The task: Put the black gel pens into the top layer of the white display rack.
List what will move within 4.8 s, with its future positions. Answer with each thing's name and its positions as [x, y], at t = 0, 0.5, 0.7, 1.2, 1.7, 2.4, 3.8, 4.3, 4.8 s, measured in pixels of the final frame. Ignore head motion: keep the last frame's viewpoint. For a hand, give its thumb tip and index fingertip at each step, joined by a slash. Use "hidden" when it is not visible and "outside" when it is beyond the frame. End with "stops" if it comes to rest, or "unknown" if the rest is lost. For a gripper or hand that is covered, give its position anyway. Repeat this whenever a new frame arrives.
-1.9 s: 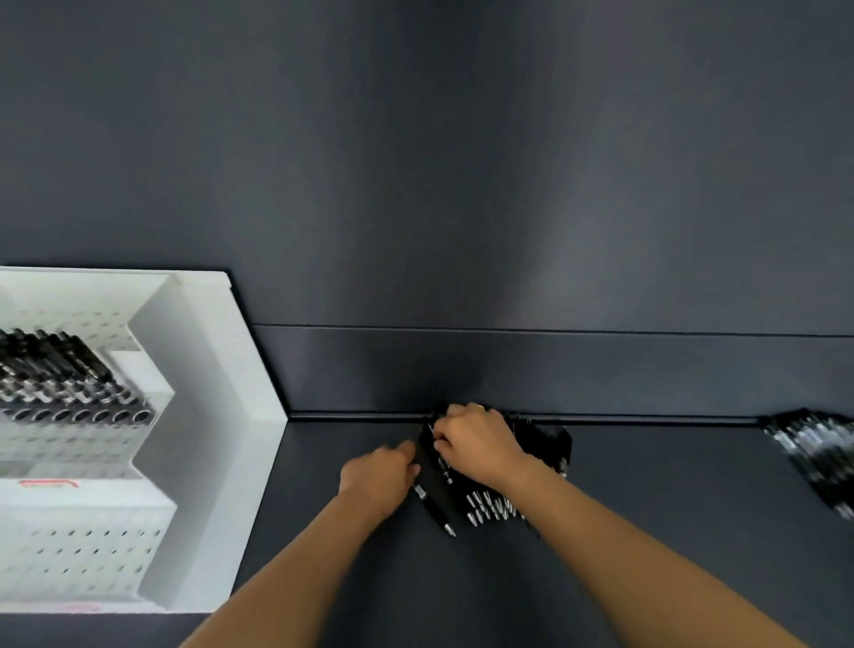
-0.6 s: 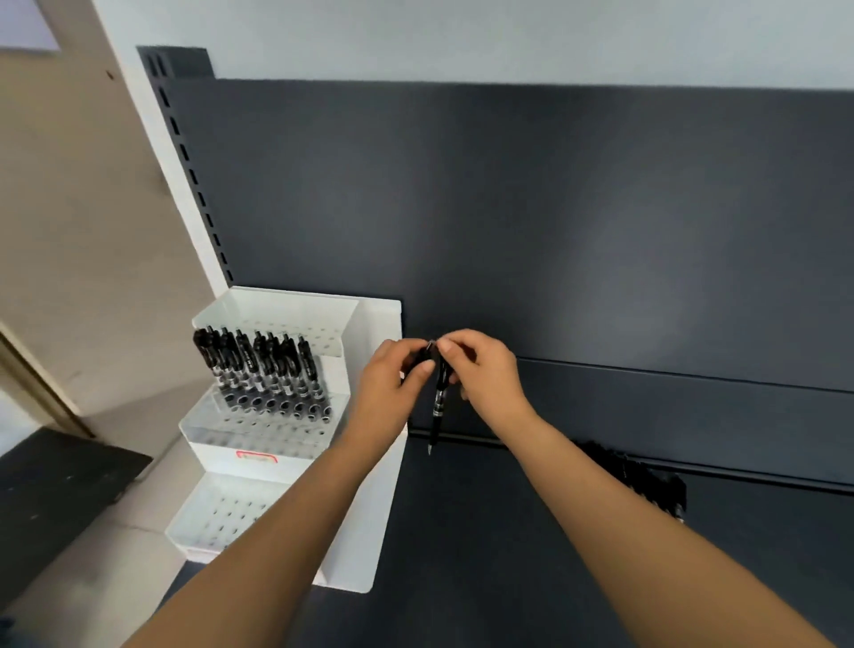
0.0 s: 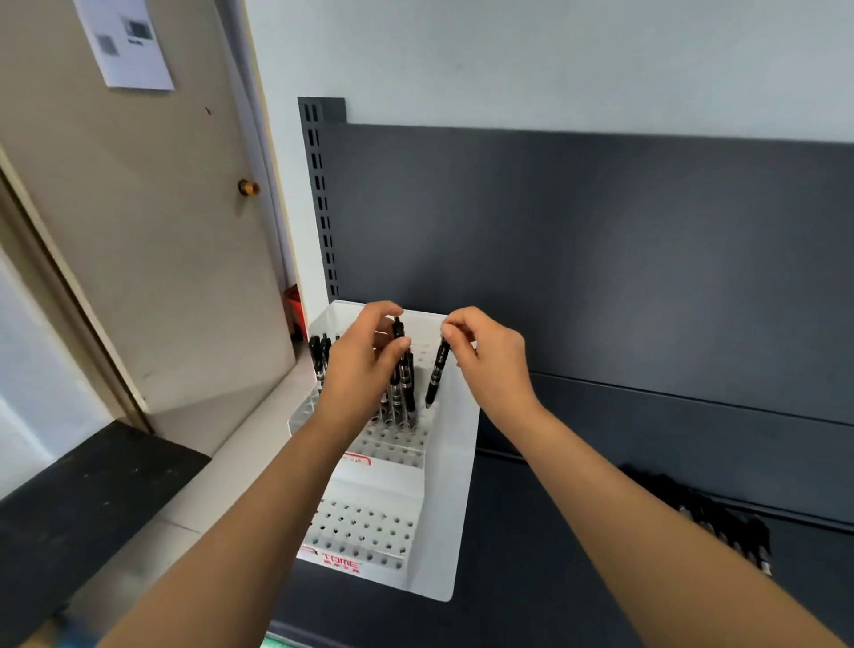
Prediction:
black gel pen: [404, 363] [407, 368] [404, 393] hidden hidden hidden hidden hidden hidden
black gel pen: [438, 370] [422, 381] [421, 386] hidden hidden hidden hidden hidden hidden
black gel pen: hidden hidden hidden hidden hidden hidden [536, 400] [423, 366] [369, 354]
black gel pen: hidden hidden hidden hidden hidden hidden [560, 440] [438, 392] [399, 366]
left hand: [406, 334]/[403, 308] [414, 342]/[411, 319] [414, 361]/[420, 346] [419, 352]/[422, 343] [556, 397]/[559, 391] [621, 515]/[617, 488] [533, 397]/[540, 394] [425, 343]/[430, 319] [370, 324]/[374, 292]
right hand: [446, 323]/[442, 329] [420, 337]/[419, 337] [424, 341]/[419, 340] [439, 339]/[432, 329] [578, 395]/[573, 390] [661, 479]/[646, 470] [559, 402]/[552, 392] [443, 334]/[432, 349] [405, 316]/[400, 323]

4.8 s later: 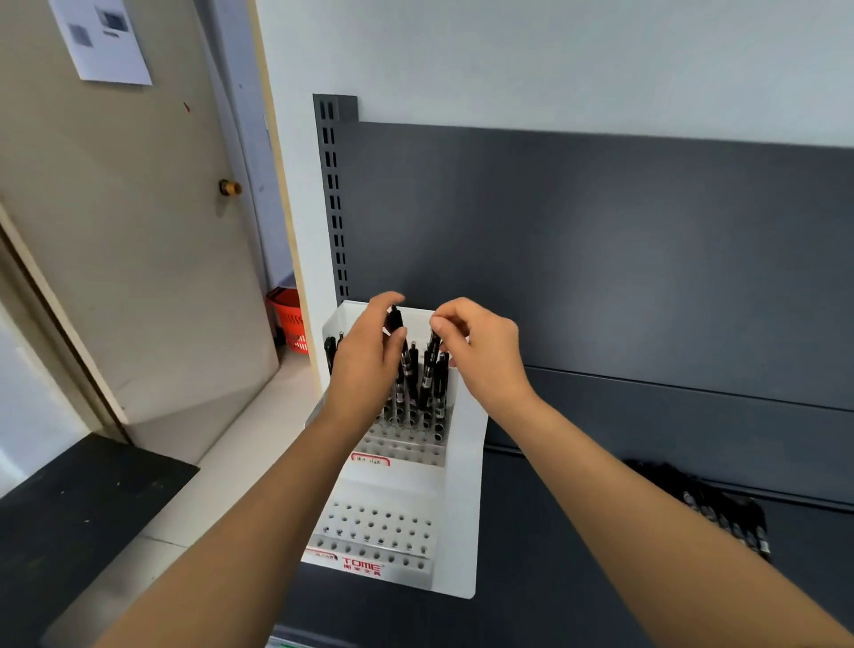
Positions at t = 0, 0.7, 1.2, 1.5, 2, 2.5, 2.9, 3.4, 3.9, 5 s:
black gel pen: [398, 355] [411, 392] hidden hidden hidden hidden hidden hidden hidden hidden
black gel pen: [430, 366] [427, 392] hidden hidden hidden hidden hidden hidden hidden hidden
black gel pen: hidden hidden hidden hidden hidden hidden [641, 515] [624, 484] [603, 385] [379, 363]
black gel pen: hidden hidden hidden hidden hidden hidden hidden [666, 494] [623, 431] [404, 377]
left hand: [399, 325]/[401, 293] [410, 350]/[416, 346] [437, 330]/[437, 331] [540, 348]/[533, 350] [652, 411]/[647, 406] [675, 512]/[665, 492] [645, 501]/[641, 491] [626, 475]/[614, 443] [599, 384]/[606, 387] [375, 337]/[373, 306]
right hand: [436, 317]/[430, 323] [425, 344]/[427, 346] [457, 334]/[453, 326] [552, 356]/[548, 349] [677, 432]/[668, 430] [694, 489]/[679, 483] [664, 484]/[669, 475] [644, 455]/[651, 455] [624, 372]/[621, 387] [406, 330]/[404, 339]

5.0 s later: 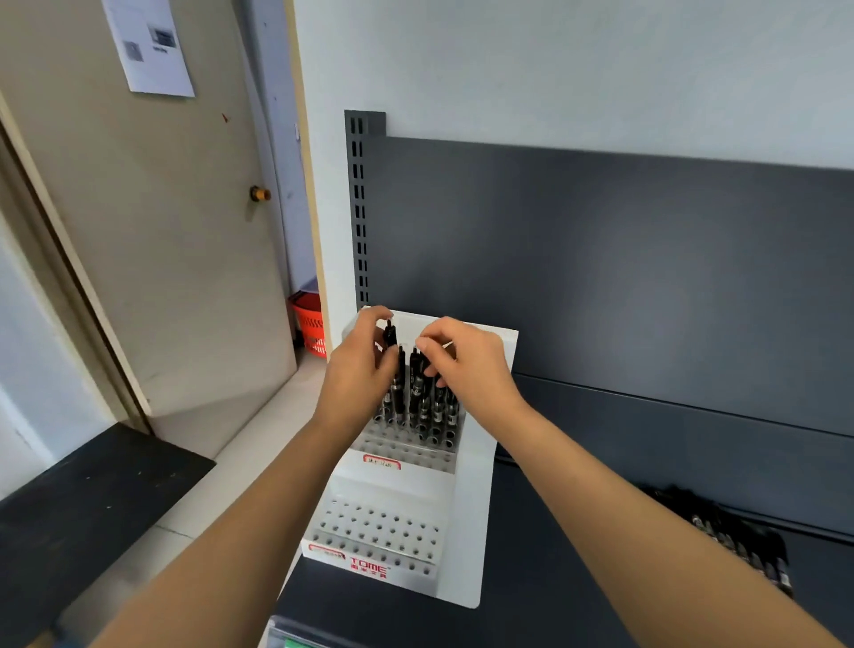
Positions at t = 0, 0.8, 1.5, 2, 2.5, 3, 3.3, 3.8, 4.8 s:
black gel pen: [394, 367] [396, 369] [396, 392] hidden hidden hidden hidden hidden hidden
black gel pen: hidden hidden hidden hidden hidden hidden hidden [593, 505] [466, 433]
black gel pen: hidden hidden hidden hidden hidden hidden [662, 545] [645, 514] [494, 408]
left hand: [392, 342]/[391, 312] [403, 344]/[399, 313] [396, 352]/[400, 345] [512, 366]/[512, 360] [637, 441]/[636, 432] [651, 543]/[647, 517] [628, 520]/[610, 510] [594, 507]/[587, 474] [494, 372]/[495, 362]
right hand: [422, 336]/[419, 345] [410, 350]/[412, 349] [420, 352]/[416, 355] [537, 359]/[533, 361] [674, 450]/[661, 445] [687, 509]/[670, 500] [654, 506]/[645, 498] [629, 495]/[627, 488] [503, 342]/[497, 353]

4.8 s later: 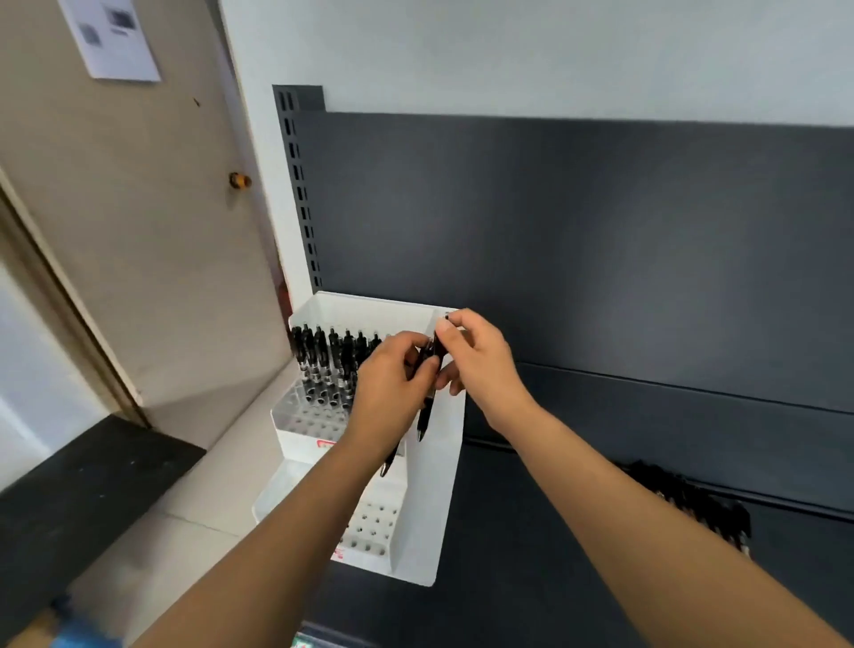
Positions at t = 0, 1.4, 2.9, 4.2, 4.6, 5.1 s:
black gel pen: [403, 417] [315, 370] hidden hidden hidden hidden
black gel pen: [430, 391] [328, 372] hidden hidden hidden hidden
black gel pen: hidden hidden hidden [563, 444] [541, 368] [352, 317]
black gel pen: hidden hidden hidden [609, 470] [557, 402] [377, 359]
left hand: [432, 354]/[435, 344] [310, 336]/[315, 329] [603, 438]/[603, 432] [564, 454]/[567, 442] [543, 370]/[551, 365] [359, 309]/[358, 293]
right hand: [440, 323]/[433, 335] [321, 324]/[332, 326] [636, 456]/[627, 449] [591, 432]/[603, 445] [561, 348]/[553, 359] [387, 299]/[385, 303]

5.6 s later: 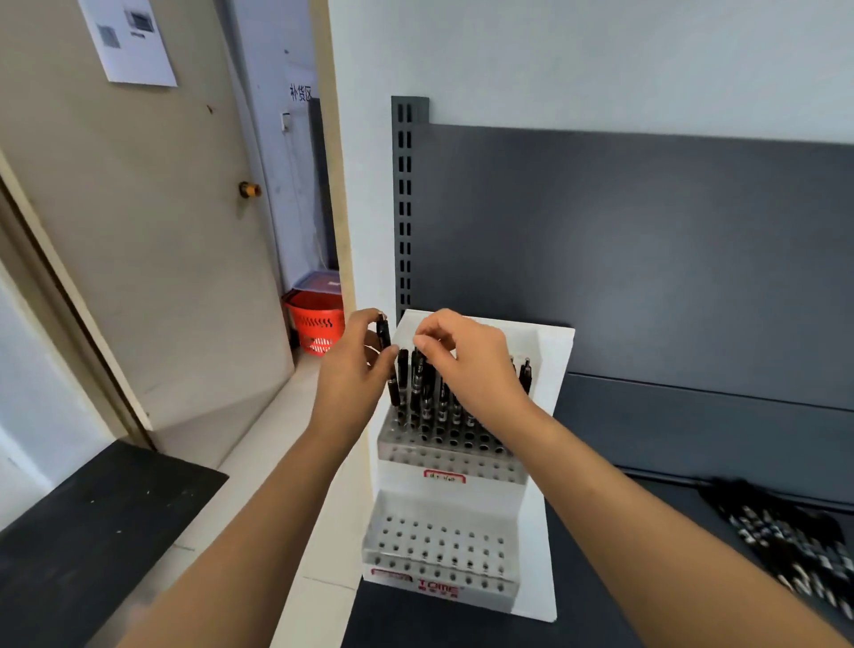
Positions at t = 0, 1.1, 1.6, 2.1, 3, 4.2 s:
black gel pen: hidden hidden hidden hidden [662, 493] [573, 443]
black gel pen: hidden hidden hidden hidden [733, 524] [639, 445]
left hand: [395, 342]/[386, 311] [461, 329]/[466, 324] [743, 426]/[744, 423] [752, 511]/[742, 490] [663, 490]/[663, 472] [574, 418]/[569, 381]
right hand: [418, 334]/[416, 337] [479, 329]/[480, 335] [745, 432]/[731, 426] [797, 507]/[774, 493] [709, 496]/[713, 488] [658, 397]/[663, 401]

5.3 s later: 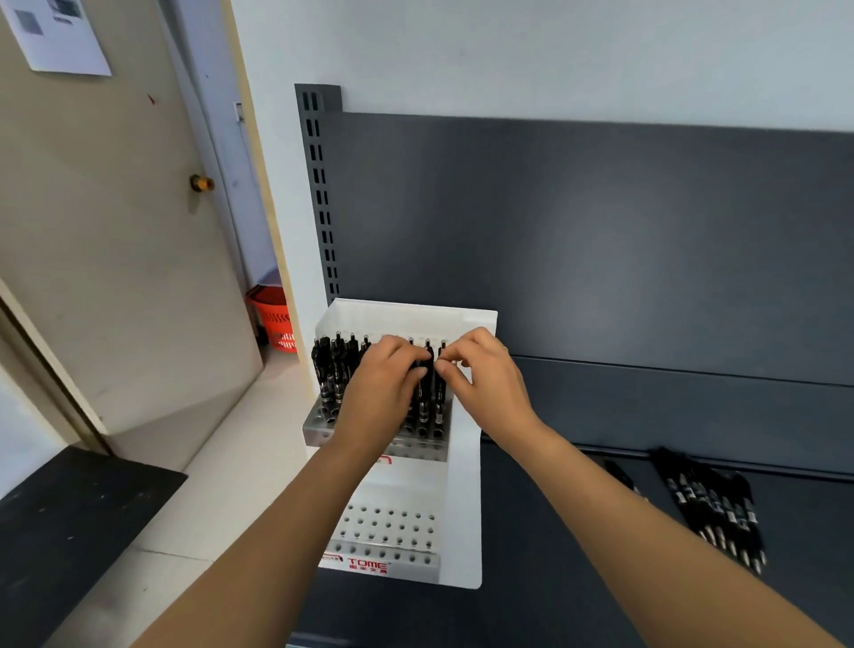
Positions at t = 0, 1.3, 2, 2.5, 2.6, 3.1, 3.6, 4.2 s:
black gel pen: [624, 481] [666, 506] [624, 449] [610, 400] [584, 392] [393, 360] [381, 368] [382, 394]
black gel pen: hidden hidden [653, 464] [610, 425] [574, 428] [427, 375] [408, 389] [410, 394]
left hand: [419, 365]/[425, 354] [654, 501]/[645, 485] [611, 461]/[608, 429] [584, 403]/[585, 393] [560, 392]/[557, 373] [385, 340]/[387, 297] [394, 346]/[392, 311] [405, 371]/[410, 348]
right hand: [439, 358]/[439, 362] [670, 492]/[661, 474] [637, 451]/[639, 452] [597, 387]/[603, 401] [570, 375]/[568, 372] [427, 319]/[412, 330] [405, 345]/[408, 344] [409, 349]/[407, 347]

